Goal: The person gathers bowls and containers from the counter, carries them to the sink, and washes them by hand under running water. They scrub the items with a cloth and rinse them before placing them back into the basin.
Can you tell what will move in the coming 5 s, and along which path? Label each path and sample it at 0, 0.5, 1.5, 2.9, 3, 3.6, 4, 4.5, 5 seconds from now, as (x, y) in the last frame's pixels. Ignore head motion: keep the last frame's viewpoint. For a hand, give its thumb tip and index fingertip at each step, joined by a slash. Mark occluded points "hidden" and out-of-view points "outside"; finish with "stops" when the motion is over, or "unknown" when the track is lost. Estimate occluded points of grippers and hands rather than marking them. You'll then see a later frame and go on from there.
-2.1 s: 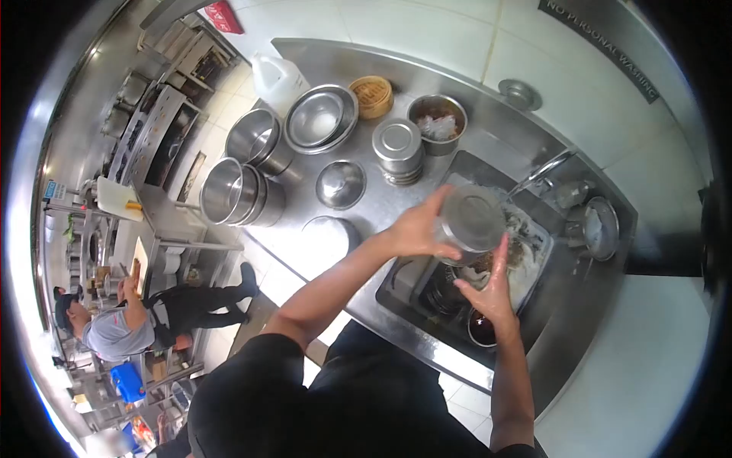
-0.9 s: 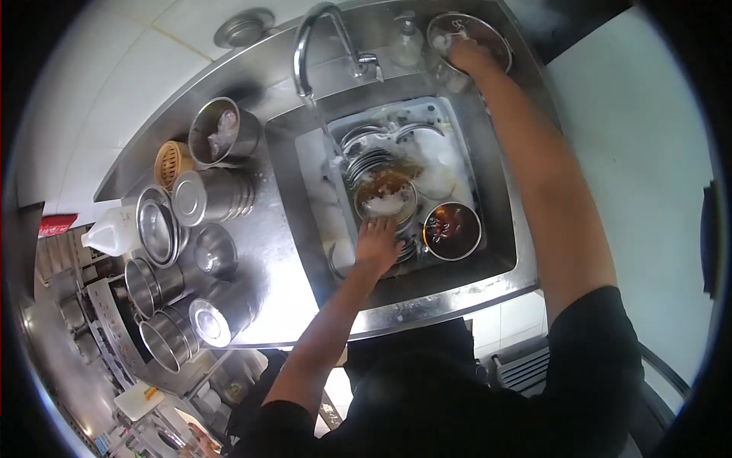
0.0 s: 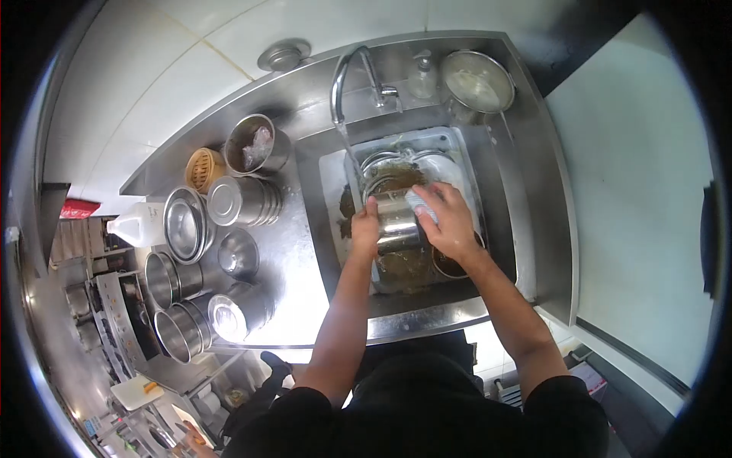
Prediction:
large steel pot: (397, 222) (392, 226) (388, 214) (400, 214) (392, 223) (386, 168) (368, 144) (355, 147) (351, 176)
pale blue scrubbing cloth: (420, 205) (389, 212) hidden hidden hidden (428, 152) (470, 88) stops
left hand: (375, 198)/(380, 208) (401, 242)/(402, 218) (343, 215)/(358, 206) (367, 211)/(364, 194) (368, 213)/(361, 192) (359, 156)/(355, 149) (358, 119)/(344, 132) (311, 160)/(332, 156) (299, 142)/(328, 148)
right hand: (423, 211)/(420, 188) (394, 212)/(386, 192) (420, 193)/(403, 194) (377, 216)/(373, 212) (383, 229)/(382, 227) (432, 159)/(432, 156) (340, 165)/(347, 159) (396, 141)/(372, 139) (378, 131)/(358, 146)

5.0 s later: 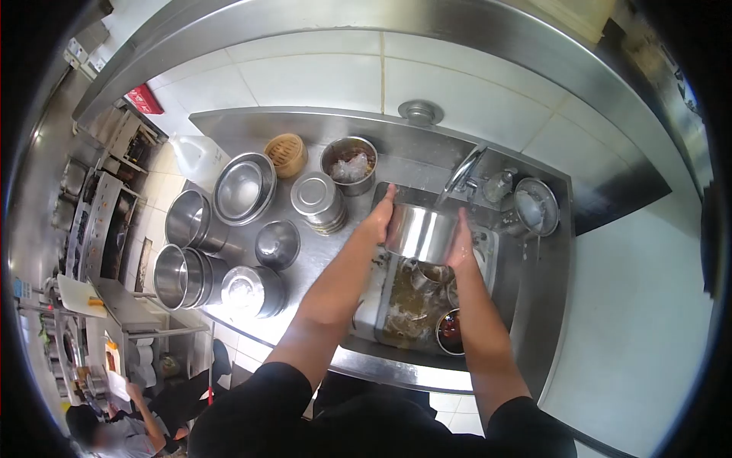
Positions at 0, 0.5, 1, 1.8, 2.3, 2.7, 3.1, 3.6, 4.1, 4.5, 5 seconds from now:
large steel pot: (421, 234) (410, 235) (412, 214) (462, 229) (415, 243) (369, 255) (153, 271) (167, 270) stops
small steel cup: (430, 276) (430, 276) (430, 276) (430, 276) (430, 276) (430, 276) (430, 276) (430, 276) (430, 276) (423, 279) (448, 265)
pale blue scrubbing cloth: (530, 210) (530, 210) (530, 210) (530, 210) (530, 210) (530, 210) (530, 210) (530, 210) (528, 202) (518, 228) (466, 273)
left hand: (395, 185)/(413, 203) (413, 207)/(411, 196) (399, 192)/(397, 190) (426, 235)/(429, 224) (394, 244)/(384, 225) (336, 320)/(304, 241) (135, 297)/(124, 284) (151, 288)/(156, 300) (405, 302)/(414, 284) (435, 298)/(432, 288) (445, 281)/(447, 271)
right hand: (457, 211)/(435, 214) (422, 210)/(427, 206) (424, 213)/(424, 215) (470, 255)/(492, 237) (431, 270)/(449, 236) (382, 291)/(408, 244) (193, 303)/(183, 249) (386, 298)/(386, 289) (520, 199)/(520, 189) (514, 231)/(524, 227) (467, 262)/(455, 254)

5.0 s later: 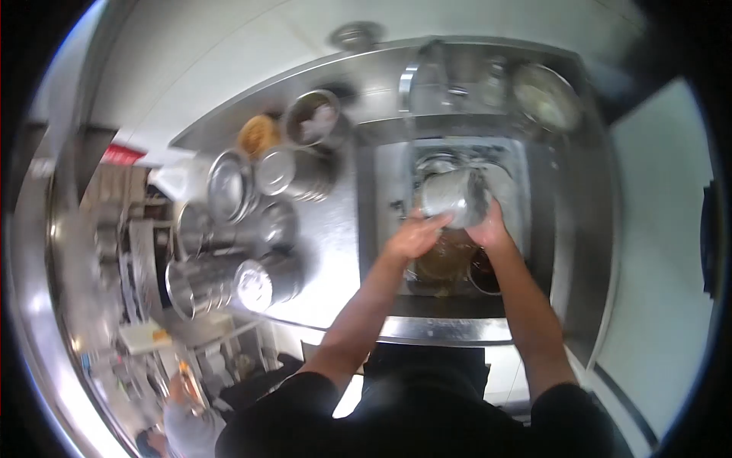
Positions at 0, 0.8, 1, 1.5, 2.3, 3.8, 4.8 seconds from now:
small steel cup: (453, 197) (432, 200) (427, 204) (425, 196) (421, 146) (391, 125) (397, 145)
pale blue scrubbing cloth: (480, 200) (463, 222) (436, 209) (476, 171) (540, 104) stops
left hand: (448, 219)/(452, 204) (396, 179)/(420, 181) (422, 193)/(422, 183) (405, 181)/(432, 183) (390, 127)/(416, 138) (367, 131)/(358, 110) (406, 175)/(369, 113)
right hand: (475, 188)/(461, 181) (462, 189)/(441, 189) (437, 187)/(432, 188) (437, 202)/(434, 192) (441, 133)/(446, 133) (400, 127)/(398, 126) (436, 185)/(415, 148)

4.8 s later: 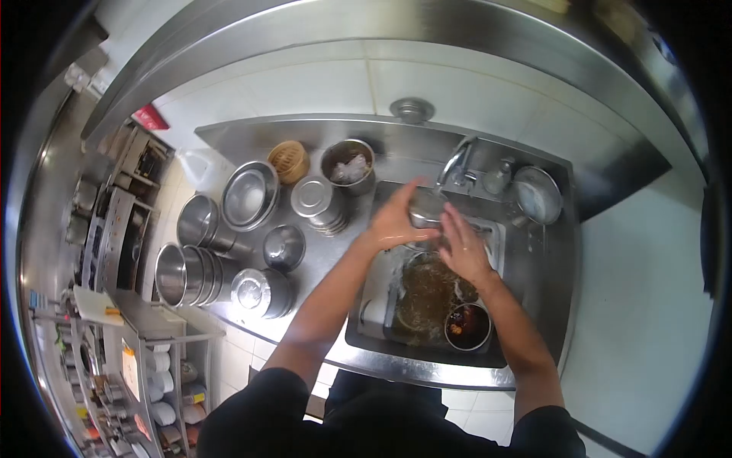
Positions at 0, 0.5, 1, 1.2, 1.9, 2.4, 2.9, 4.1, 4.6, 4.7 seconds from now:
small steel cup: (427, 208) (311, 190) (313, 196) stops
small steel cup: hidden hidden (468, 280) (463, 285) (459, 279) (425, 267) (433, 278) (417, 268) (438, 203) (435, 212)
pale blue scrubbing cloth: (532, 199) (527, 191) (543, 210) (520, 287) (461, 254) (423, 257) (443, 291) (412, 276) (532, 198) (532, 198)
left hand: (433, 232)/(416, 178) (335, 204)/(301, 178) (453, 297)/(468, 286) (457, 298)/(464, 294) (453, 290)/(457, 283) (424, 260)/(425, 267) (419, 252)/(422, 249) (410, 244)/(430, 256) (415, 187)/(432, 195) (420, 187)/(429, 196)
right hand: (445, 245)/(442, 214) (527, 195)/(532, 186) (541, 214)/(559, 205) (522, 285)/(533, 273) (468, 261)/(465, 254) (437, 267)/(443, 249) (453, 265)/(444, 265) (423, 276)/(416, 267) (494, 201)/(502, 188) (447, 212)/(453, 204)

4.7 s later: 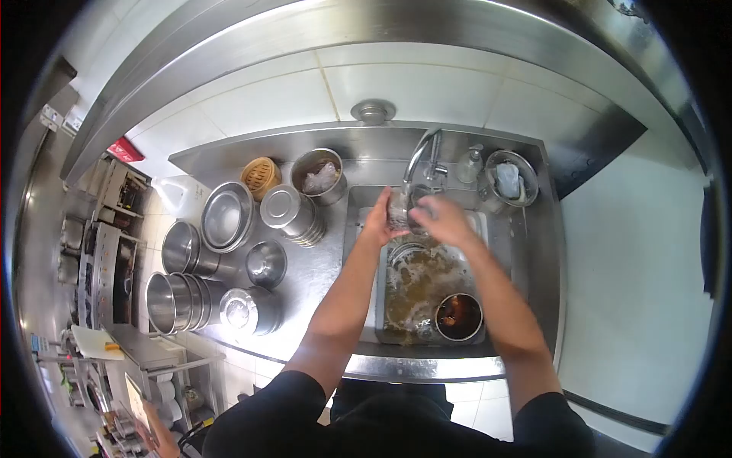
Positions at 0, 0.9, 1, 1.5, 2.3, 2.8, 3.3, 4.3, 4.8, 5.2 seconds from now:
small steel cup: (407, 210) (388, 222) (387, 212) (386, 212) (405, 221) (300, 186) (273, 201) stops
sauce-stained steel pot: (459, 317) (459, 317) (459, 317) (459, 317) (459, 317) (460, 319) (439, 264) (415, 239) (409, 237) (401, 213)
left hand: (389, 187)/(401, 195) (394, 198)/(395, 207) (386, 204)/(391, 205) (378, 220)/(368, 208) (394, 196)/(407, 208) (324, 196)/(301, 155) (301, 208)/(276, 173) (415, 214)/(408, 204) (403, 215)/(394, 211) (399, 229)/(400, 231)
right hand: (419, 208)/(424, 200) (391, 210)/(392, 205) (391, 211)/(391, 203) (402, 212)/(407, 204) (416, 212)/(414, 209) (466, 296)/(468, 291) (457, 270)/(459, 273) (428, 220)/(429, 222) (422, 220)/(423, 221) (427, 209)/(428, 208)

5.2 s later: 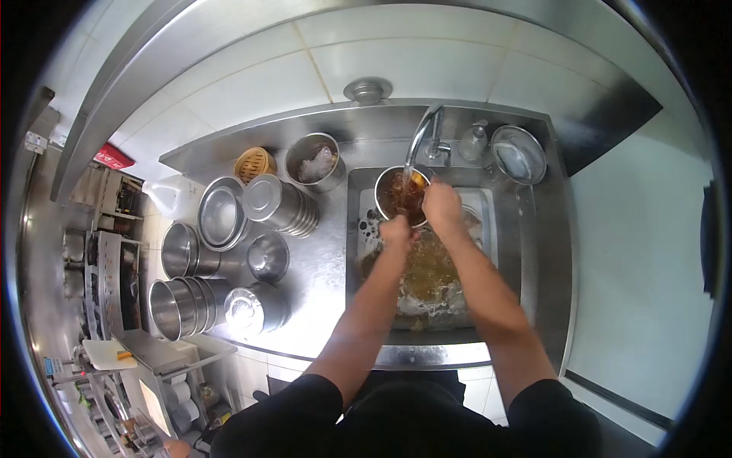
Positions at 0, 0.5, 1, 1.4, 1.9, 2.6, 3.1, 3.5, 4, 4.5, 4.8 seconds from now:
sauce-stained steel pot: (404, 196) (416, 203) (413, 214) (412, 219) (413, 220) (405, 230) (423, 233) (414, 236) (411, 220) (418, 212) (421, 224)
pale blue scrubbing cloth: (514, 160) (514, 160) (514, 160) (514, 160) (514, 160) (514, 160) (514, 160) (514, 160) (509, 154) (482, 169) (389, 238)
left hand: (403, 212)/(405, 214) (402, 219)/(384, 200) (389, 219)/(381, 192) (386, 225)/(376, 199) (390, 226)/(381, 206) (385, 218)/(380, 214) (402, 222)/(397, 216) (400, 219)/(393, 209) (394, 250)/(424, 225) (397, 195)/(389, 191) (398, 205)/(395, 201)
right hand: (432, 191)/(433, 189) (426, 200)/(428, 196) (390, 225)/(384, 223) (409, 239)/(412, 233) (419, 251)/(418, 245) (403, 259)/(408, 257) (417, 223)/(414, 221) (406, 263)/(404, 266) (518, 158)/(519, 149) (480, 174)/(484, 164) (393, 254)/(395, 231)

